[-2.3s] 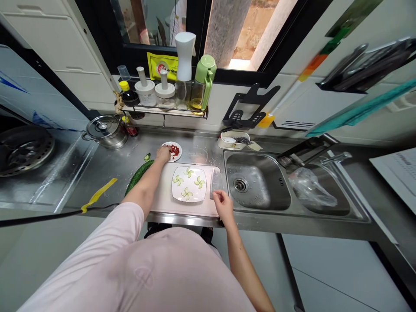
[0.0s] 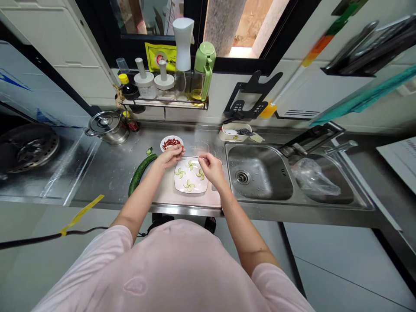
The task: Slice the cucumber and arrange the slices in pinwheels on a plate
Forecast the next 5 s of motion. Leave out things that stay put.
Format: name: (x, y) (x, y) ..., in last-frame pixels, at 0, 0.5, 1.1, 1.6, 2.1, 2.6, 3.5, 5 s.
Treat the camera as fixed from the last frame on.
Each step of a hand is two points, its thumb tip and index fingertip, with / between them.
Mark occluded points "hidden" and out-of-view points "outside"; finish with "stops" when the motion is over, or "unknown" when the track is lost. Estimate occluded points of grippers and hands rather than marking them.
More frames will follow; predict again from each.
red chili slice: (183, 150) (191, 155) (192, 158) (192, 157) (192, 157) (193, 163) (190, 164) (190, 165)
left hand: (184, 149)/(184, 149) (191, 158)/(191, 159) (192, 159)/(191, 160) (191, 159)/(191, 159) (191, 159)/(191, 159) (186, 162)/(185, 159) stops
right hand: (201, 159)/(199, 159) (193, 157)/(191, 157) (194, 159)/(193, 161) (196, 158)/(195, 159) (194, 159)/(193, 160) (195, 163)/(195, 164) stops

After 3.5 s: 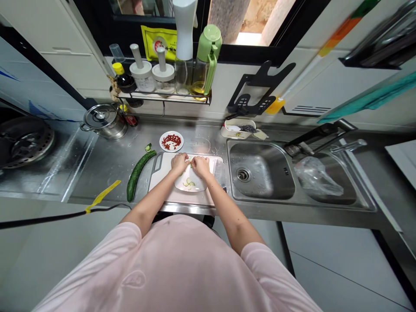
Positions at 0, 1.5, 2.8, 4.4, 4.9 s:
left hand: (189, 161)/(188, 159) (189, 160)/(188, 158) (169, 143)/(168, 143) (170, 140)/(171, 141) (173, 142)/(172, 141)
right hand: (193, 162)/(193, 164) (195, 161)/(194, 162) (202, 185)/(201, 186) (203, 187)/(202, 189) (202, 184)/(200, 185)

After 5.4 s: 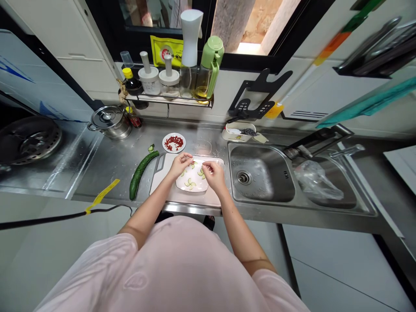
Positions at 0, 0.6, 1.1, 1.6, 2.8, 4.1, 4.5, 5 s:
red chili slice: (192, 159) (198, 167) (205, 169) (204, 173) stops
left hand: (194, 160)/(192, 158) (198, 167)/(197, 163) (195, 168)/(195, 165) (197, 175)/(199, 173) stops

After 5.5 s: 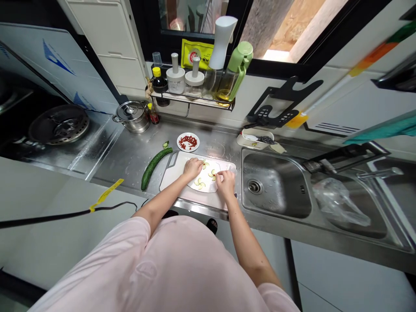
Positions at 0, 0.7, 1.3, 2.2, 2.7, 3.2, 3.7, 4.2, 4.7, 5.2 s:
red chili slice: hidden hidden hidden hidden hidden (191, 136) (196, 139) (203, 156) (203, 167) (201, 174)
left hand: (202, 165)/(203, 164) (189, 152)/(190, 149) (180, 143)/(182, 141) (183, 144)/(183, 144) (185, 141)/(185, 141) (192, 135)/(191, 134) (196, 138)/(195, 135) (202, 156)/(201, 149) (201, 169)/(202, 162) (202, 178)/(205, 170)
right hand: (218, 175)/(217, 176) (216, 174)/(215, 175) (214, 180)/(212, 180) (215, 179)/(213, 180) (215, 179)/(213, 180) (212, 178)/(210, 178) (212, 174)/(211, 174) (211, 163)/(209, 163) (206, 169)/(203, 170) (204, 176)/(203, 177)

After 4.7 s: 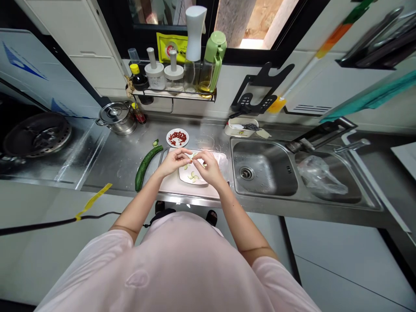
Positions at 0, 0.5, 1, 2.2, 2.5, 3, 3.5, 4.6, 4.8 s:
red chili slice: (192, 159) (192, 167) (196, 170) (193, 176) stops
left hand: (191, 162)/(192, 154) (193, 170)/(195, 162) (191, 170)/(191, 164) (191, 175)/(193, 172) (192, 176)/(193, 174) (193, 176)/(193, 174) (192, 176)/(192, 174) (192, 172)/(192, 172) (187, 160)/(188, 161)
right hand: (195, 160)/(193, 162) (194, 168)/(194, 169) (198, 170)/(197, 171) (195, 176)/(195, 178) (196, 176)/(195, 178) (196, 176)/(196, 177) stops

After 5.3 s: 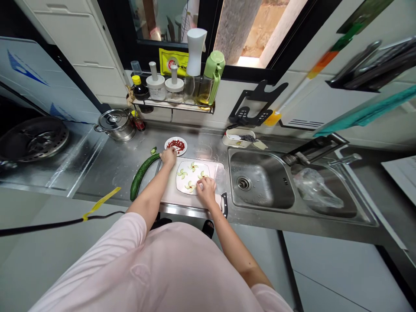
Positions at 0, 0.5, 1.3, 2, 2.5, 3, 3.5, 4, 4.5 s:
red chili slice: hidden hidden hidden (179, 148) (184, 161) (186, 167) (185, 169) stops
left hand: (175, 151)/(176, 150) (176, 148)/(178, 147) (175, 147)/(175, 146) (182, 148)/(182, 148) (185, 162)/(185, 162) (185, 168)/(185, 167) (184, 169)/(184, 170) (183, 170)/(183, 171) (177, 170)/(177, 169)
right hand: (199, 184)/(197, 184) (202, 182)/(201, 183) (201, 183)/(201, 182) (198, 180)/(197, 179) (189, 167)/(187, 168) (187, 167)/(187, 169) (187, 170)/(188, 172) stops

